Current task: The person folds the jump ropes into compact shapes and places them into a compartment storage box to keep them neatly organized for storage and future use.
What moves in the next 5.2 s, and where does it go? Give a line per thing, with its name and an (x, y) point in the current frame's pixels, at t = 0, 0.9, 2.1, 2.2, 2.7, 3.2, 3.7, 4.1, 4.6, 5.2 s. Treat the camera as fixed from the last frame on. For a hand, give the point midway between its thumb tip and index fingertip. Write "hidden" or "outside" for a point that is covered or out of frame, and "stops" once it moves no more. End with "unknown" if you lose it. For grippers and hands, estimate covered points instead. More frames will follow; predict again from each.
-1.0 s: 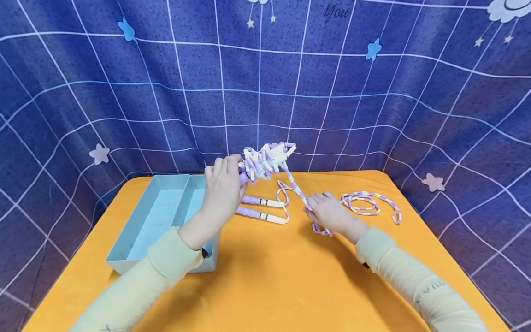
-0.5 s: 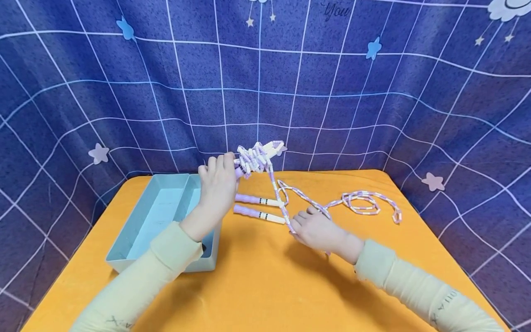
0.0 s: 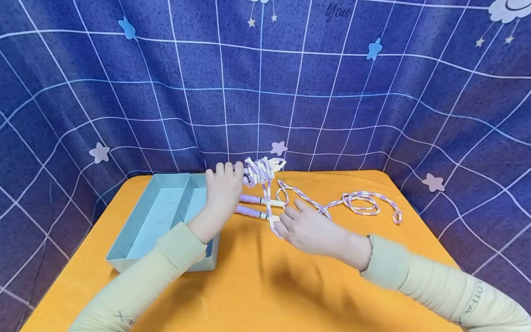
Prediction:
purple and white beaded jump rope: (260, 172) (298, 222) (277, 185) (277, 185) (277, 186) (281, 190) (279, 189) (277, 187) stops
left hand: (232, 168) (272, 206) (248, 189) (247, 189) (245, 185) (249, 188) (248, 187) (246, 186) stops
right hand: (279, 227) (295, 169) (294, 210) (294, 211) (292, 203) (283, 197) stops

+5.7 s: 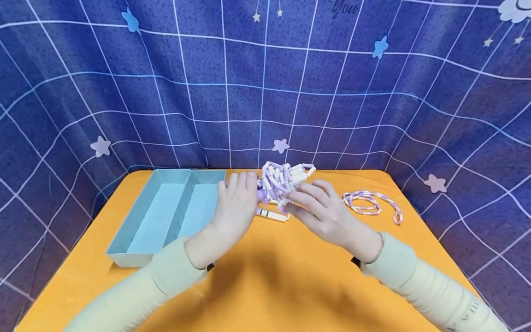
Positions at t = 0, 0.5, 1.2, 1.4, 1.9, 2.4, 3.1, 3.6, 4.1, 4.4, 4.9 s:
purple and white beaded jump rope: (277, 183) (275, 186) (222, 167) (200, 164) (166, 180) (165, 199) (163, 206) (169, 203) (159, 208) stops
purple and white beaded jump rope: (272, 215) (272, 215) (272, 215) (272, 215) (272, 215) (277, 203) (281, 201) (296, 187) (297, 180) (290, 181) (277, 187)
left hand: (246, 185) (249, 193) (198, 179) (179, 180) (149, 199) (148, 215) (149, 221) (153, 209) (213, 190) (248, 184) (263, 181)
right hand: (282, 207) (290, 211) (272, 192) (262, 192) (256, 202) (259, 207) (268, 206) (279, 191) (285, 180) (283, 180) (281, 185)

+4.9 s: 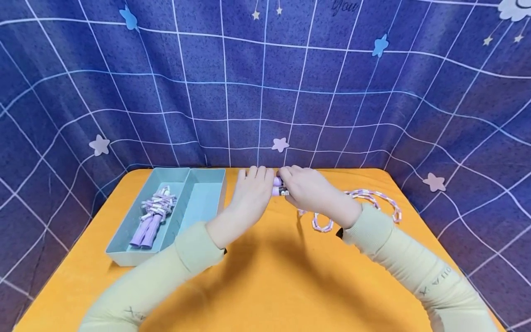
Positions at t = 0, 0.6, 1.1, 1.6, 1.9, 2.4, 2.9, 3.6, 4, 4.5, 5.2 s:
purple and white beaded jump rope: (280, 186) (280, 185) (275, 161) (242, 127) (234, 132) (249, 153) (279, 171) (308, 196) (313, 203) (301, 193) (284, 171)
left hand: (263, 180) (255, 179) (243, 153) (207, 127) (200, 131) (215, 148) (248, 163) (277, 176) (295, 184) (276, 177) (259, 164)
right hand: (281, 184) (286, 183) (295, 188) (305, 209) (312, 204) (315, 181) (303, 161) (301, 134) (304, 132) (311, 149) (304, 186)

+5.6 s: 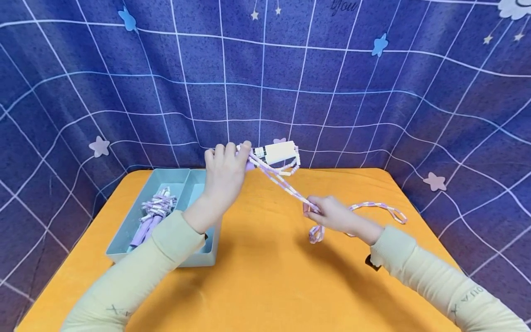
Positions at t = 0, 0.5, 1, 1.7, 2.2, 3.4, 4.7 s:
purple and white beaded jump rope: (269, 157) (253, 154) (259, 165) (288, 187) (305, 207) (284, 173) (269, 151)
left hand: (239, 149) (225, 145) (232, 156) (261, 174) (278, 190) (254, 167) (238, 152)
right hand: (300, 214) (308, 214) (305, 183) (297, 138) (302, 133) (284, 179) (291, 204)

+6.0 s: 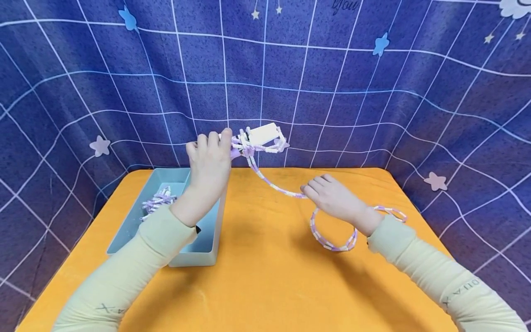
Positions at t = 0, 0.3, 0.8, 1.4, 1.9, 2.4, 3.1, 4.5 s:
purple and white beaded jump rope: (252, 142) (259, 149) (273, 166) (298, 191) (315, 217) (323, 233) (307, 217) (270, 154)
left hand: (220, 137) (227, 143) (244, 158) (272, 177) (290, 194) (297, 208) (285, 201) (239, 154)
right hand: (300, 192) (298, 180) (294, 161) (292, 140) (294, 120) (307, 117) (312, 150) (309, 195)

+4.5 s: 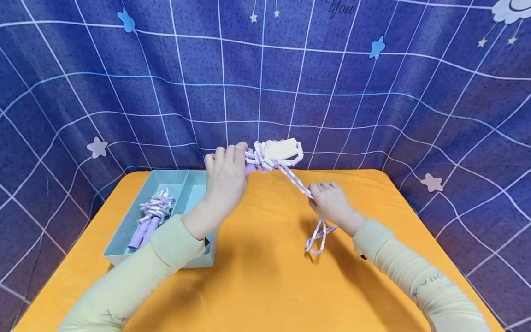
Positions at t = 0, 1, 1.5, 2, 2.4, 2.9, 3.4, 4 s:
purple and white beaded jump rope: (268, 155) (254, 154) (259, 163) (284, 183) (304, 199) (321, 220) (326, 231) (306, 229)
left hand: (237, 155) (223, 147) (232, 157) (258, 171) (277, 183) (298, 199) (298, 205) (283, 205)
right hand: (307, 196) (299, 201) (303, 169) (308, 138) (313, 114) (304, 111) (306, 127) (313, 147)

